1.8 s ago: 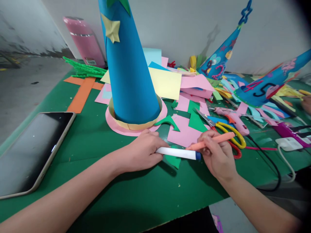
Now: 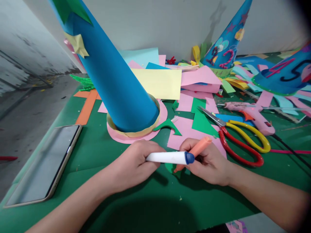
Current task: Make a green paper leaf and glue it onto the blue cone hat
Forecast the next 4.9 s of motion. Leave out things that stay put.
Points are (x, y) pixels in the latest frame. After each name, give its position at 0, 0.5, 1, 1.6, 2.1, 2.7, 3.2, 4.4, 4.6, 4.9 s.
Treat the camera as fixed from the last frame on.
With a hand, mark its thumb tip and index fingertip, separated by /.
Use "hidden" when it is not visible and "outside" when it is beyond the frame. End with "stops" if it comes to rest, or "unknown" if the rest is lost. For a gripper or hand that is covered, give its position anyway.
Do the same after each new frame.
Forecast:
orange marker: (194, 153) (191, 156) (189, 156) (201, 130) (191, 146) (189, 148) (185, 153) (184, 147) (185, 146) (186, 149)
white marker with blue end: (170, 157) (172, 158) (173, 157) (143, 138) (186, 215) (187, 212) (190, 211) (188, 209) stops
left hand: (153, 163)/(167, 168) (155, 159)/(168, 168) (156, 159)/(169, 168) (147, 147)/(157, 150) (172, 186)/(180, 175) (170, 188)/(177, 171) (172, 187)/(175, 173) (168, 186)/(176, 171) stops
right hand: (182, 161)/(183, 168) (180, 167)/(174, 174) (180, 165)/(172, 168) (193, 128)/(190, 132) (181, 147)/(180, 154) (177, 150)/(177, 159) (173, 158)/(170, 167) (173, 152)/(170, 161) stops

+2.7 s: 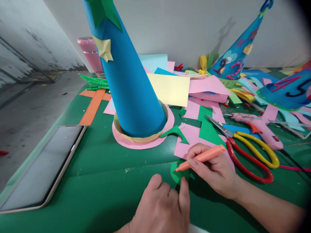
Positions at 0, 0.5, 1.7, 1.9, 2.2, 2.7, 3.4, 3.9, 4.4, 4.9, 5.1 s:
orange marker: (201, 159) (195, 163) (194, 158) (195, 156) (196, 160) (194, 163) (195, 158) (194, 158) (200, 154) (201, 162) (199, 163)
white marker with blue end: (198, 230) (201, 228) (198, 227) (196, 225) (197, 226) (200, 229) (197, 227) (194, 225) (195, 225) (204, 230) (206, 231)
left hand: (179, 201)/(185, 182) (180, 199)/(182, 184) (175, 198)/(183, 182) (176, 197)/(183, 181) (175, 197)/(182, 181) (177, 200)/(182, 182) (176, 196)/(182, 181) (174, 195)/(183, 181) (174, 196)/(183, 181) (176, 199)/(183, 180) (181, 201)/(184, 180)
right hand: (189, 160)/(188, 170) (183, 168)/(180, 178) (183, 162)/(180, 171) (183, 160)/(182, 169) (185, 161)/(182, 170) (184, 167)/(178, 173) (184, 160)/(180, 170) (185, 158)/(179, 165) (190, 152)/(186, 159) (192, 160)/(187, 160) (191, 159)/(188, 160)

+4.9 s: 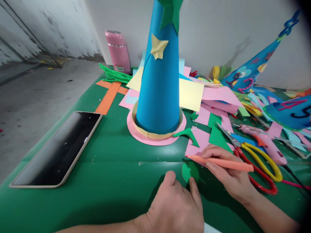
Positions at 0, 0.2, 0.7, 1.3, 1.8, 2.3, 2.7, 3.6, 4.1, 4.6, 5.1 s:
orange marker: (220, 162) (219, 163) (216, 164) (218, 162) (215, 163) (243, 140) (239, 130) (227, 129) stops
white marker with blue end: (212, 229) (213, 230) (214, 231) (214, 231) (214, 231) outside outside outside outside outside outside
left hand: (184, 197)/(191, 180) (188, 200)/(192, 181) (191, 202)/(193, 181) (189, 200)/(192, 181) (189, 199)/(193, 181) (183, 197)/(192, 179) (191, 203)/(202, 184) (197, 211)/(198, 189) (204, 208)/(202, 186) (174, 190)/(177, 190) (174, 187)/(178, 188)
right hand: (206, 161)/(201, 160) (204, 160)/(201, 161) (200, 162)/(198, 165) (201, 159)/(199, 162) (201, 161)/(198, 162) (248, 143)/(240, 128) (242, 136)/(235, 121) (238, 134)/(227, 124) (223, 173)/(207, 157) (195, 212)/(181, 182) (198, 212)/(186, 193)

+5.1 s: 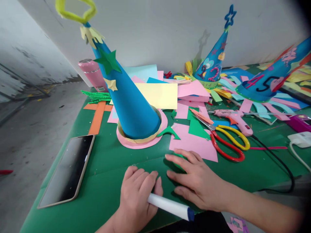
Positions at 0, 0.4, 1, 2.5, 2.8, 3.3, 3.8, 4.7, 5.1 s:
white marker with blue end: (170, 206) (149, 173) (191, 145) (203, 136) (201, 139) (198, 149) (194, 153) stops
clear marker cap: hidden hidden (172, 152) hidden hidden (192, 197) stops
left hand: (158, 177)/(160, 177) (150, 167)/(153, 163) (175, 155)/(177, 149) (183, 181)/(187, 175) (183, 186)/(186, 181) (187, 190)/(184, 190) stops
right hand: (177, 190)/(170, 179) (204, 154)/(209, 165) (193, 138)/(188, 144) (193, 135)/(187, 133) (191, 137)/(185, 136) (184, 152)/(183, 153) (182, 157)/(181, 155) (180, 160)/(180, 159) (181, 159)/(181, 159)

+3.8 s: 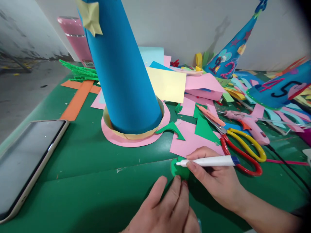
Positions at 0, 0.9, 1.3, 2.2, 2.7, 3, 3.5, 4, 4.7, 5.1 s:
white marker with blue end: (208, 162) (206, 165) (207, 163) (211, 161) (210, 160) (210, 161) (225, 149) (219, 158) (217, 160) (215, 159)
clear marker cap: (199, 225) (200, 225) (200, 225) hidden hidden hidden (199, 219) stops
left hand: (192, 218)/(186, 211) (192, 218)/(186, 213) (192, 216)/(186, 213) (192, 213)/(188, 212) (192, 214)/(187, 214) (191, 211)/(188, 210) (194, 211)/(186, 208) (191, 205)/(187, 206) (195, 209)/(190, 206) (194, 208)/(189, 207)
right hand: (189, 165)/(188, 163) (186, 169)/(185, 167) (187, 167)/(186, 167) (191, 163)/(192, 165) (190, 161)/(191, 165) (191, 163)/(192, 167) (208, 147)/(205, 144) (203, 159)/(203, 160) (199, 161)/(201, 165) (198, 161)/(199, 165)

